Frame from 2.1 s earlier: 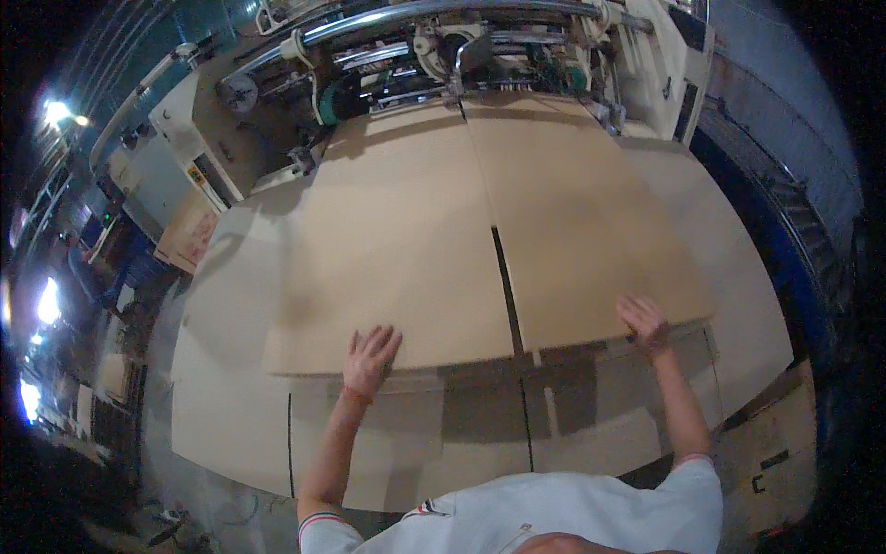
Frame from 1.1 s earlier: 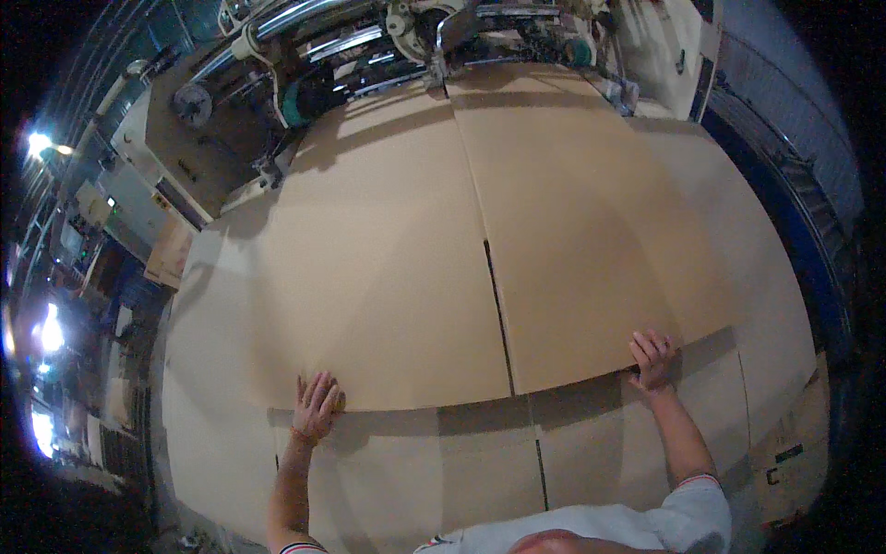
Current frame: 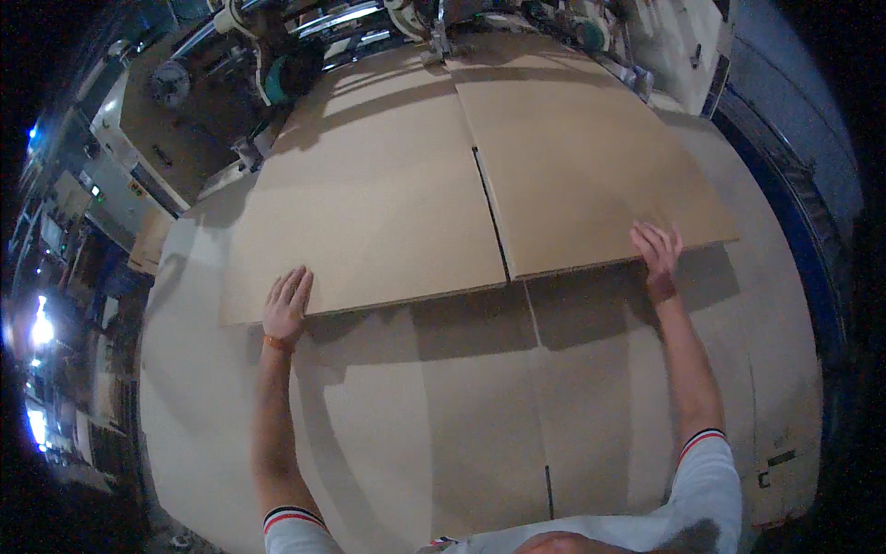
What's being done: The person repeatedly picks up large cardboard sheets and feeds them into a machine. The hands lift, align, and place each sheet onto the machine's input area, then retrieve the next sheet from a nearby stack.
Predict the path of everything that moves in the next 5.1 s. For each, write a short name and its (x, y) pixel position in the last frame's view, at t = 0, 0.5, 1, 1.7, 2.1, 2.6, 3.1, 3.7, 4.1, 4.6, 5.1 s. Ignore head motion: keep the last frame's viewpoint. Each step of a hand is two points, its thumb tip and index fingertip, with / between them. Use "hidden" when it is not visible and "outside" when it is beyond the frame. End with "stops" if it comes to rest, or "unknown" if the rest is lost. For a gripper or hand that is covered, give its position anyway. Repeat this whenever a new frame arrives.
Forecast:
large slotted cardboard sheet: (471, 134) (462, 108) (442, 57) (442, 57) (442, 57) (442, 57) (442, 57) hidden hidden hidden hidden
large slotted cardboard sheet: (491, 332) (491, 332) (491, 332) (491, 332) (449, 316) (427, 326) (404, 389) (446, 340) (459, 352) (389, 437) (472, 327)
left hand: (302, 290)/(309, 270) (302, 225)/(312, 200) (332, 336)/(338, 317) (266, 516)/(255, 523) (242, 509)/(248, 509) (203, 524)/(209, 512) (189, 551)/(187, 542) outside outside unknown
right hand: (639, 245)/(632, 229) (609, 174)/(602, 158) (605, 248)/(601, 227) (601, 479)/(605, 464) (659, 490)/(680, 481) (658, 461)/(679, 459) (636, 448)/(648, 440) (471, 176)/(465, 202) (483, 233)/(441, 234) (734, 405)/(742, 405) (769, 428)/(763, 419)

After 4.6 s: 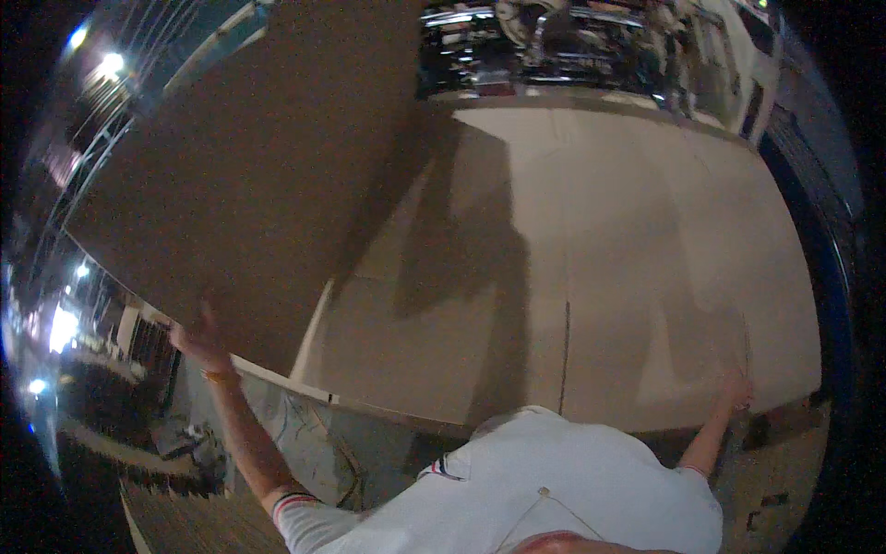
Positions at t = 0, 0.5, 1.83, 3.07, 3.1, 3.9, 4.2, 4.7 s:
large slotted cardboard sheet: (491, 235) (570, 210) (566, 221) (560, 136) (561, 137) (558, 126) (563, 121) (561, 104)
left hand: (203, 300)/(193, 295) (236, 291)/(227, 291) (376, 305)/(379, 289) (481, 275)/(488, 253) (484, 280)/(489, 258) (446, 263)/(448, 252) (461, 239)/(464, 226) (464, 177)/(470, 165)
right hand: (738, 373)/(747, 378) (771, 418)/(766, 412) (737, 342)/(744, 314) (666, 271)/(662, 252) (661, 276)/(659, 256) (663, 289)/(669, 269) (661, 264)/(668, 244) (655, 189)/(652, 177)

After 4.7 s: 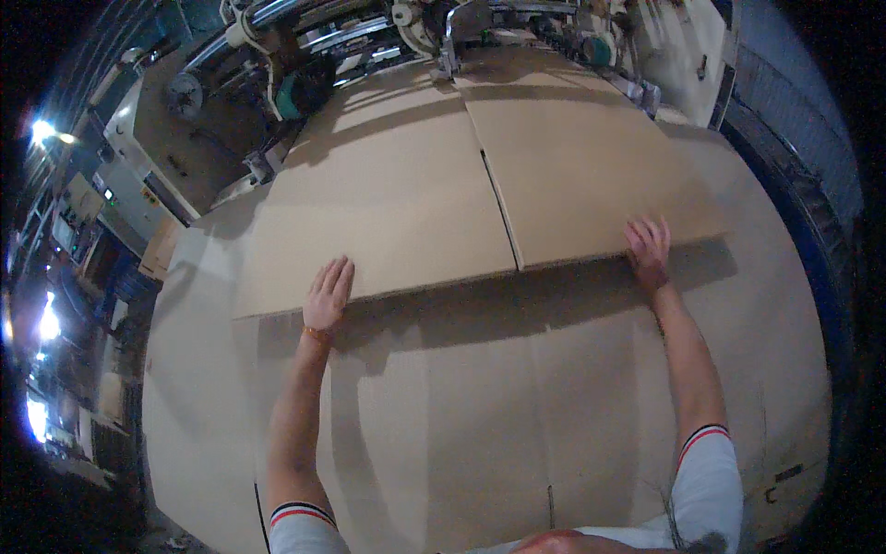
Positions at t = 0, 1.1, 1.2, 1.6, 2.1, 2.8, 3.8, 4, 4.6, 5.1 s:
large slotted cardboard sheet: (478, 138) (438, 85) (438, 85) (438, 85) (438, 85) hidden hidden hidden hidden hidden
large slotted cardboard sheet: (491, 319) (491, 319) (491, 319) (411, 376) (390, 402) (447, 475) (481, 377) (490, 444) outside (521, 412)
left hand: (346, 281)/(350, 263) (259, 526)/(247, 536) (264, 517)/(250, 530) (244, 514)/(242, 516) (189, 516)/(191, 510) outside (224, 539)/(209, 520) (188, 516)/(184, 502) (199, 504)/(195, 498) (356, 536)/(353, 528)
right hand: (630, 240)/(626, 225) (599, 458)/(600, 443) (609, 474)/(611, 459) (685, 490)/(703, 483) (681, 482)/(698, 477) (632, 223)/(588, 229) (737, 470)/(749, 464) (750, 484)/(744, 477) unknown

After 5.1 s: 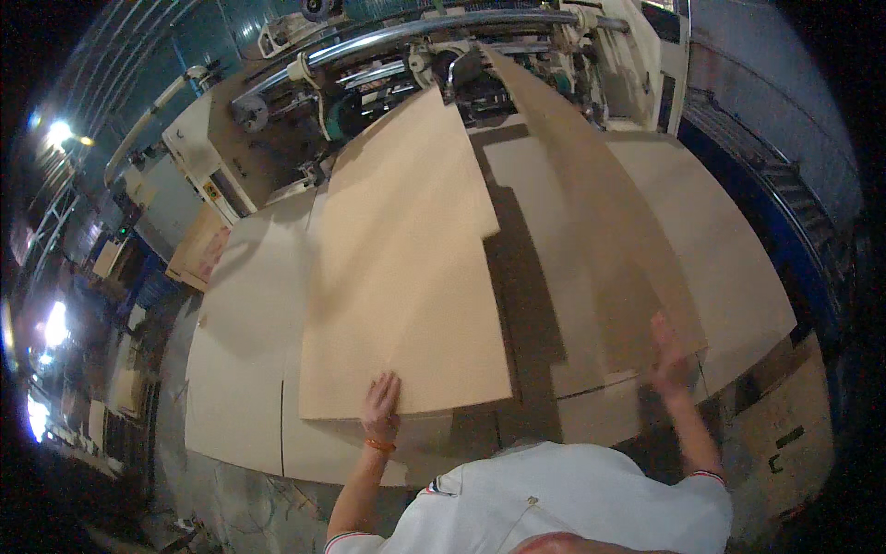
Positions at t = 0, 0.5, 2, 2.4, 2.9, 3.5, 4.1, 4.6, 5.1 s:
large slotted cardboard sheet: (491, 242) (489, 229) (477, 162) (473, 156) (471, 151) (454, 119) stops
large slotted cardboard sheet: (249, 325) (249, 325) (249, 325) (249, 325) (249, 325) (249, 325) (249, 325) (385, 308) (341, 341)
left hand: (394, 396)/(396, 377) (423, 414)/(427, 397) (402, 298)/(397, 278) (388, 255)/(394, 242) (383, 218)/(386, 202) (391, 255)/(370, 249) (283, 454)/(271, 469) (264, 464)/(268, 462) (236, 433)/(234, 434)
right hand: (659, 353)/(658, 321) (614, 384)/(608, 364) (608, 251)/(605, 236) (591, 216)/(587, 205) (577, 185)/(571, 171) (578, 223)/(581, 204) (569, 375)/(567, 365) outside/(350, 553) (478, 485)/(451, 489)

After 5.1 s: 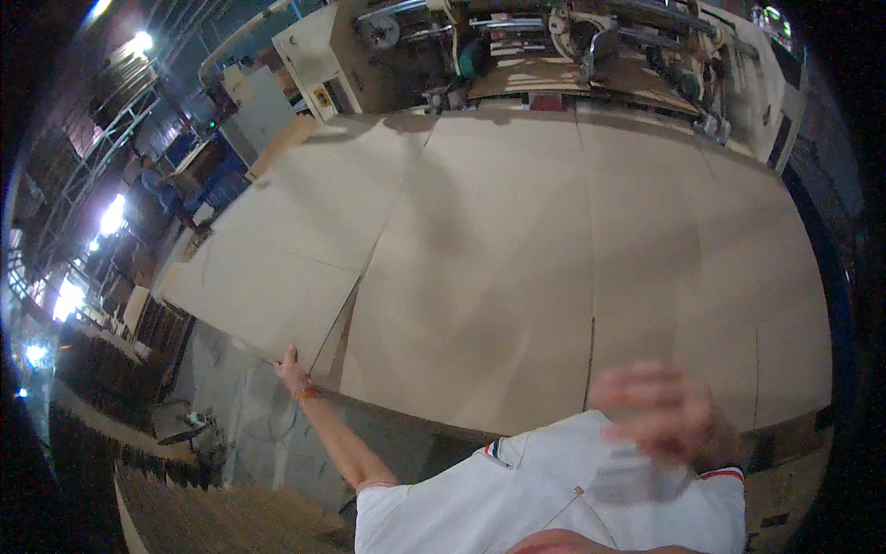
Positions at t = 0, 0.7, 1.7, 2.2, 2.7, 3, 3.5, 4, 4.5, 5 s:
large slotted cardboard sheet: (526, 249) (575, 242) (581, 240) (567, 242) (582, 247) (585, 247) (597, 245) (634, 234) (628, 226) (618, 205)
left hand: (287, 345)/(282, 345) (399, 397)/(394, 362) (370, 390)/(362, 361) (248, 360)/(246, 352) (252, 357)/(246, 345) (242, 355)/(236, 344) (232, 332)/(231, 323) (238, 334)/(226, 323) (329, 290)/(327, 289) (471, 319)/(478, 299)
right hand: (633, 433)/(605, 435) (635, 90)/(604, 114) (662, 254)/(661, 251) (782, 407)/(777, 399) (770, 384)/(769, 388) (768, 397)/(773, 404) (800, 400)/(794, 395) (805, 423)/(805, 420) (769, 381)/(778, 366) (765, 346)/(777, 330)

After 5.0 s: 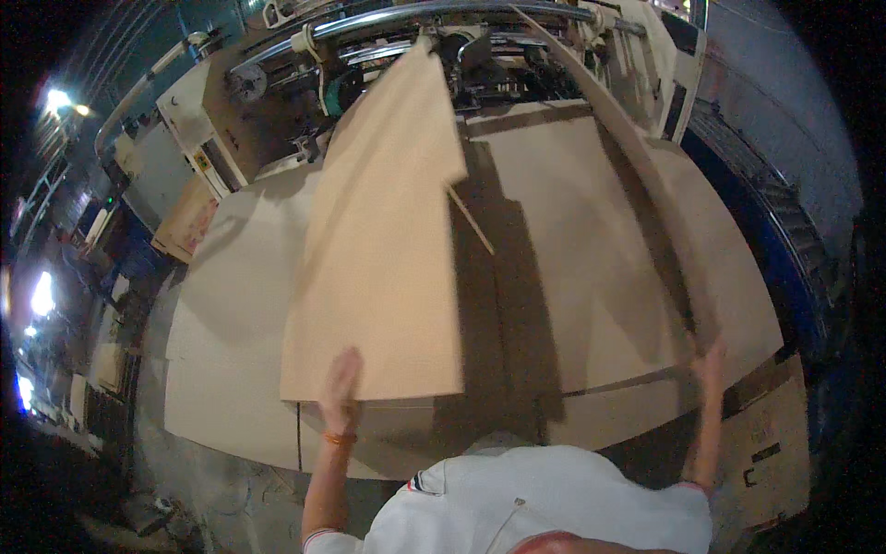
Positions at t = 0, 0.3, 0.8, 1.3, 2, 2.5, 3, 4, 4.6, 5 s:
large slotted cardboard sheet: (485, 235) (494, 231) (486, 205) (480, 164) (488, 165) (477, 163) (480, 156) (479, 141) (469, 118) (469, 118)
left hand: (354, 377)/(357, 358) (419, 419)/(429, 396) (405, 391)/(417, 368) (409, 316)/(418, 300) (396, 345)/(404, 324) (366, 329)/(375, 312) (382, 288)/(384, 274) (382, 198)/(386, 186) (394, 210)/(389, 187) (393, 212)/(392, 191)
right hand: (692, 334)/(704, 314) (620, 386)/(615, 363) (634, 349)/(628, 332) (618, 281)/(613, 268) (591, 313)/(613, 280) (586, 308)/(594, 288) (585, 288)/(600, 258) (569, 190)/(569, 171) (577, 186)/(586, 170) (577, 192)/(586, 178)

